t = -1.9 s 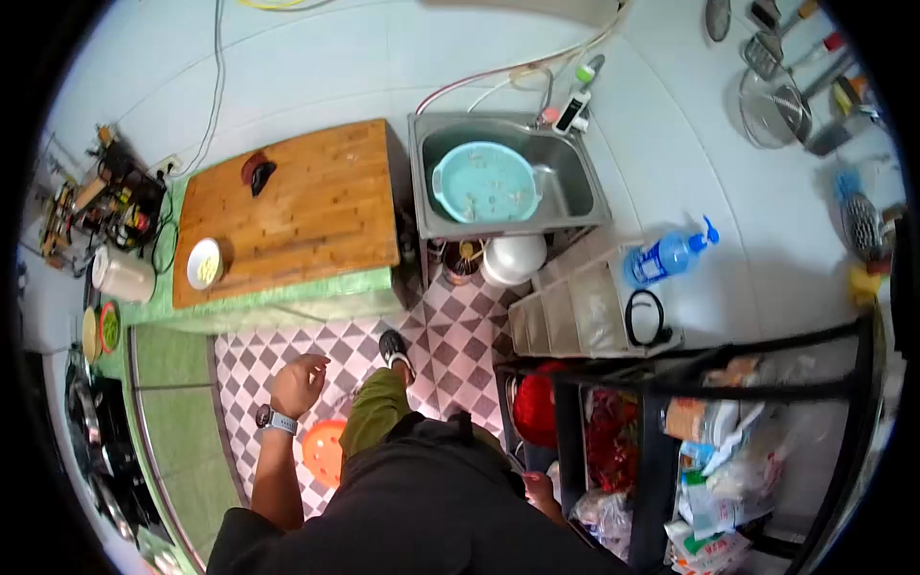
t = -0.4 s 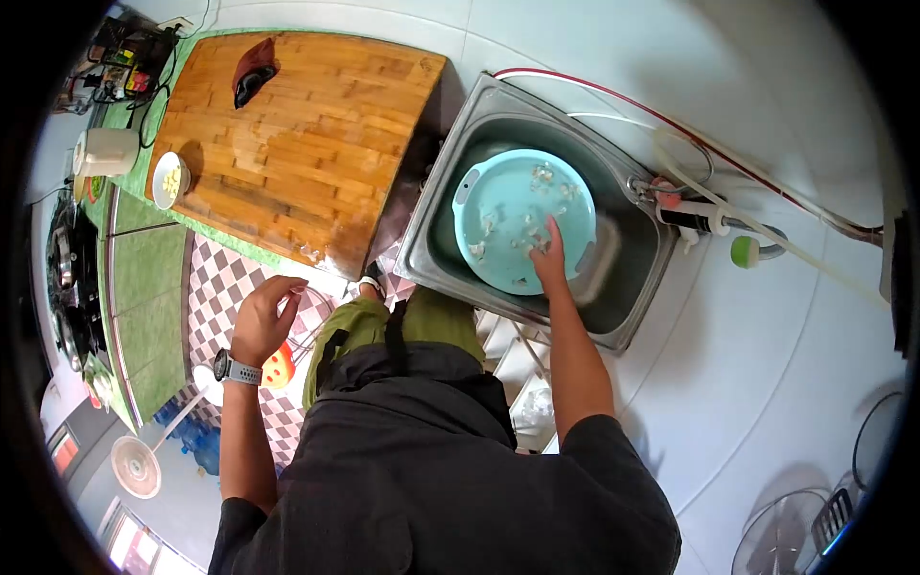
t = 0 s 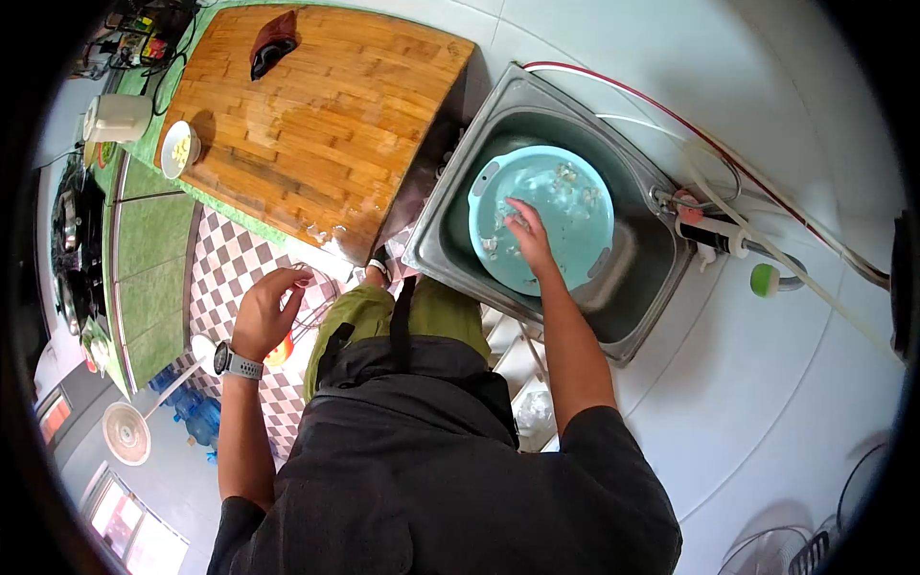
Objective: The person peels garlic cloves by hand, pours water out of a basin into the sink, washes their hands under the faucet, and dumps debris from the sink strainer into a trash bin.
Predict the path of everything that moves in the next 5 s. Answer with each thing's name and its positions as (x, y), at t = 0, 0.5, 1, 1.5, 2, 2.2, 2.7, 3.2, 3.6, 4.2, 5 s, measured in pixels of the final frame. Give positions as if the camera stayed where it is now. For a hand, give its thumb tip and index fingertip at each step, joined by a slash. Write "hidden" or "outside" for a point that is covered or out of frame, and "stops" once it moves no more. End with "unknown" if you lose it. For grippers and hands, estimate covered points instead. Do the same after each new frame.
bunch of wet garlic peels: (546, 206) (502, 245) (536, 250) (521, 245) (511, 235) (500, 238) (473, 244) (457, 253) (454, 255) (474, 253) (500, 251)
left hand: (299, 291)/(305, 279) (298, 293)/(302, 281) (427, 265)/(432, 261) (513, 214)/(547, 233) (512, 205)/(532, 217) (507, 204)/(509, 222) (484, 209)/(480, 231) (468, 215)/(465, 239) (468, 216)/(463, 240) (501, 213)/(520, 226) (509, 212)/(513, 227)
right hand: (508, 224)/(510, 199) (482, 243)/(489, 239) (534, 226)/(529, 246) (526, 224)/(521, 231) (520, 235)/(523, 219) (533, 240)/(541, 219) (604, 214)/(604, 212) (582, 167)/(578, 166) (569, 163)/(560, 164) (489, 234)/(490, 226) (504, 257)/(515, 206)

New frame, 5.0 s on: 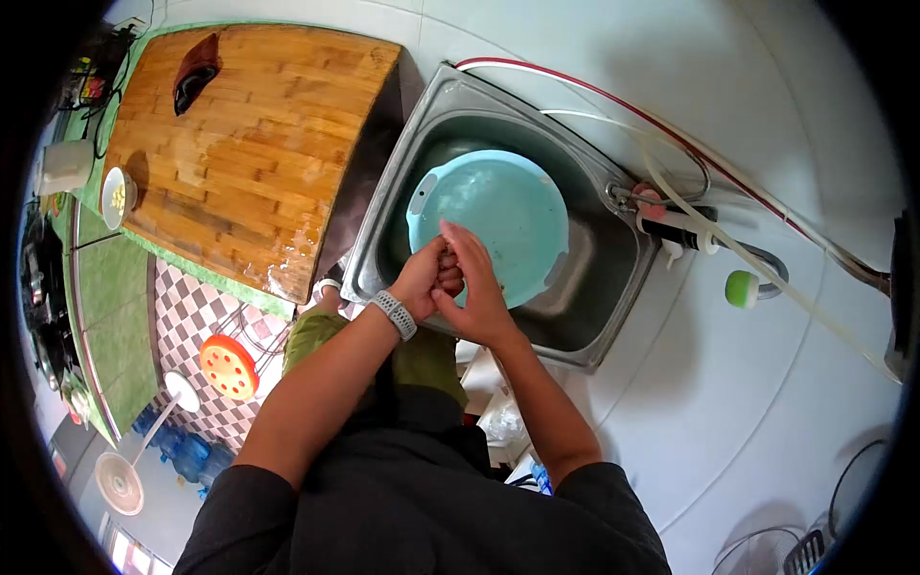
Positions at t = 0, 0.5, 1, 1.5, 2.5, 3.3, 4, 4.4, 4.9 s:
bunch of wet garlic peels: (446, 270) (438, 267) (430, 264) (401, 278) (397, 283) (391, 281) (387, 279) (374, 289) (387, 294)
left hand: (448, 233)/(452, 251) (470, 226)/(490, 244) (438, 234)/(437, 255) (408, 252)/(411, 269) (403, 254)/(405, 273) (438, 232)/(452, 236) (393, 243)/(391, 259) (382, 254)/(379, 271) (396, 259)/(392, 276)
right hand: (443, 288)/(448, 231) (458, 254)/(484, 206) (517, 216)/(525, 202) (544, 182)/(547, 178) (441, 185)/(436, 191) (449, 228)/(442, 229) (538, 249)/(538, 250) (502, 248)/(502, 247) (488, 283)/(493, 283)

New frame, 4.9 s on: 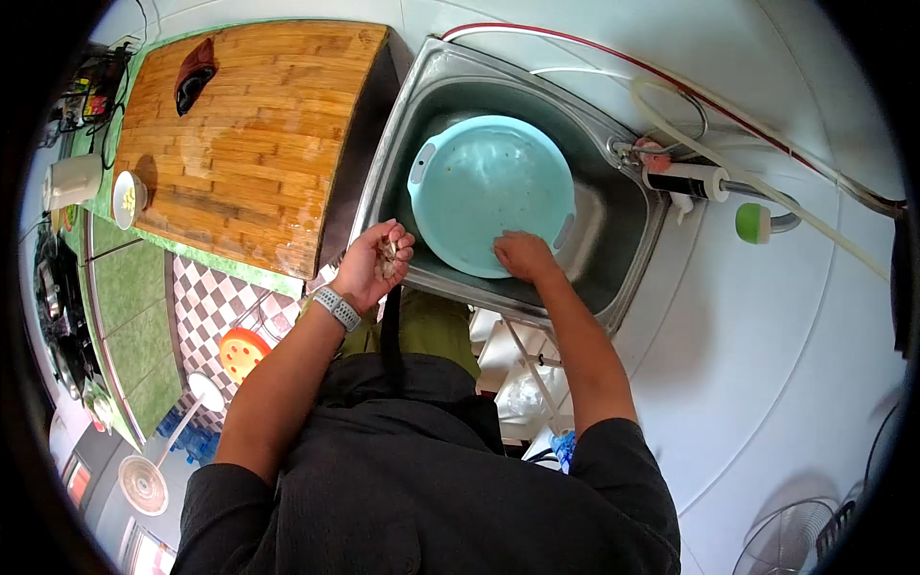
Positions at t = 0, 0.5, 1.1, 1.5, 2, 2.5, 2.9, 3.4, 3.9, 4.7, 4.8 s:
bunch of wet garlic peels: (387, 256) (379, 256) (376, 253) (371, 252) (442, 257) (492, 229) (528, 229) hidden hidden hidden hidden
left hand: (393, 221)/(390, 238) (384, 221)/(380, 238) (382, 219)/(376, 236) (376, 222)/(369, 239) (451, 225)/(453, 241) (489, 212)/(486, 236) (521, 249)/(512, 237) (495, 264)/(499, 253) (510, 264)/(493, 247) (474, 297)/(503, 321) (485, 332)/(523, 358)
right hand: (496, 249)/(501, 249) (496, 239)/(506, 245) (461, 250)/(469, 245) (486, 229)/(494, 239) (561, 183)/(546, 210) (562, 179)/(531, 205) (575, 199)/(550, 217) (552, 199)/(544, 219) (573, 220)/(547, 230) (438, 368)/(452, 365) (443, 388)/(460, 384)

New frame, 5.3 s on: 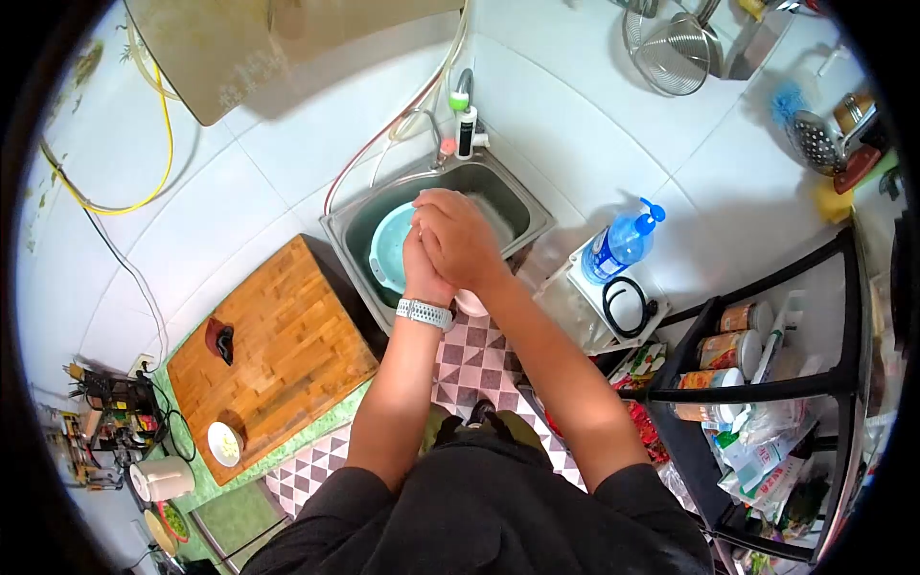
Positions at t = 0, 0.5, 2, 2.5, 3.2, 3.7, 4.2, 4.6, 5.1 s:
left hand: (419, 217)/(437, 205) (379, 207)/(400, 196) (664, 541)/(650, 553) outside (739, 555)/(732, 556) (731, 530)/(730, 529) (720, 520)/(715, 517) (725, 526)/(721, 526) (692, 507)/(695, 498)
right hand: (425, 229)/(424, 221) (374, 217)/(368, 188) outside outside outside outside outside outside outside

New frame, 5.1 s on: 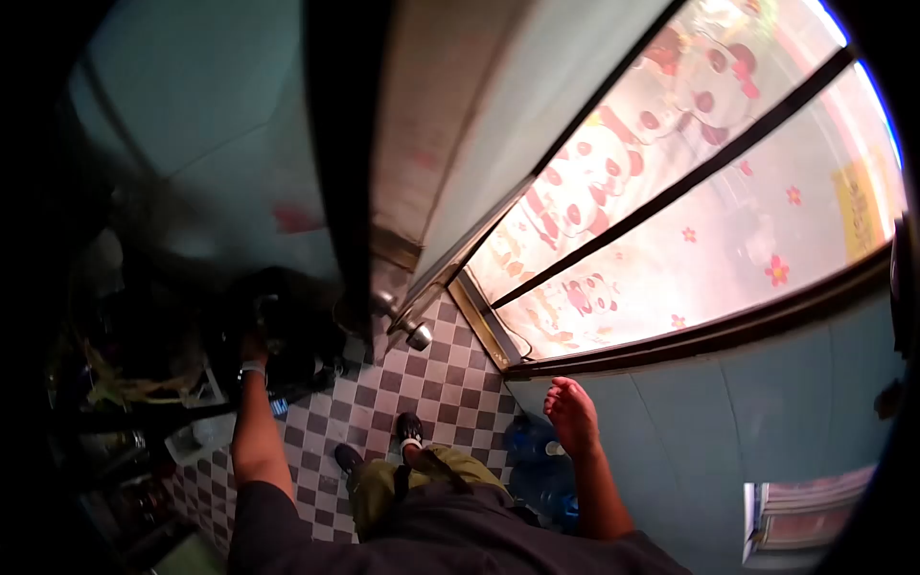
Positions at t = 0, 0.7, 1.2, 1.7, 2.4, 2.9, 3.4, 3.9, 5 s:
left hand: (262, 333)/(255, 323) (256, 324)/(250, 316) (241, 319)/(249, 303) (300, 358)/(299, 345) outside outside unknown
right hand: (575, 386)/(559, 380) (587, 401)/(578, 392) (583, 400)/(574, 388) (533, 389)/(522, 374) (176, 544)/(172, 538) unknown

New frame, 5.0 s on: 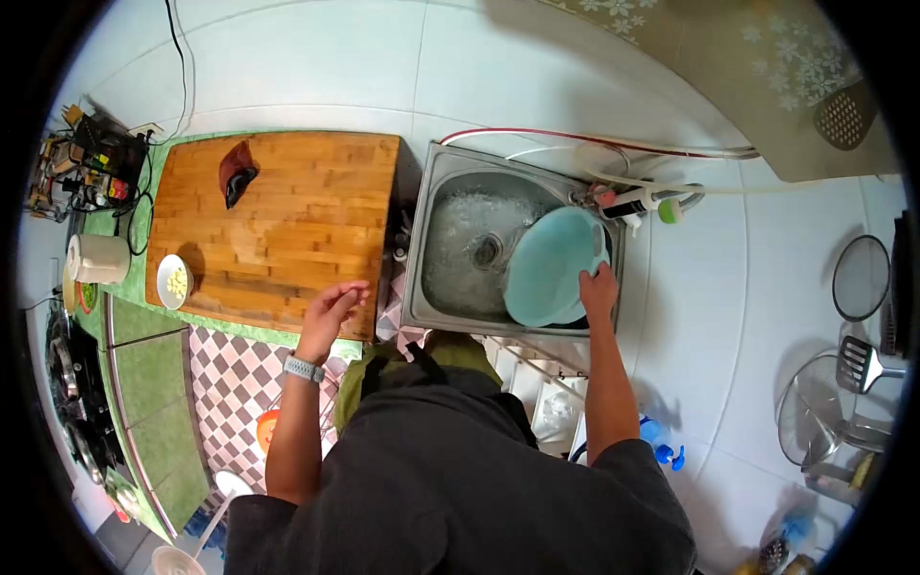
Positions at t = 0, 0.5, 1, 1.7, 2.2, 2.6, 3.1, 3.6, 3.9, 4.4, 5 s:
light blue plastic basin: (556, 266) (585, 245) (579, 227) (529, 227) (405, 186) (372, 187) stops
left hand: (355, 292)/(364, 282) (458, 273)/(456, 268) (475, 264)/(459, 261) (422, 288)/(418, 291) (432, 322)/(428, 320) (447, 311)/(442, 310) (503, 264)/(503, 267) (555, 228)/(565, 237) (583, 226)/(586, 238) (595, 230)/(599, 232) (586, 225)/(597, 228)
right hand: (585, 272)/(594, 276) (603, 279)/(611, 264) (613, 280)/(621, 274) (589, 258)/(591, 247) (468, 201)/(469, 195) (501, 230)/(504, 219) (617, 255)/(630, 236) (575, 231)/(568, 223) (597, 233)/(583, 224) stops

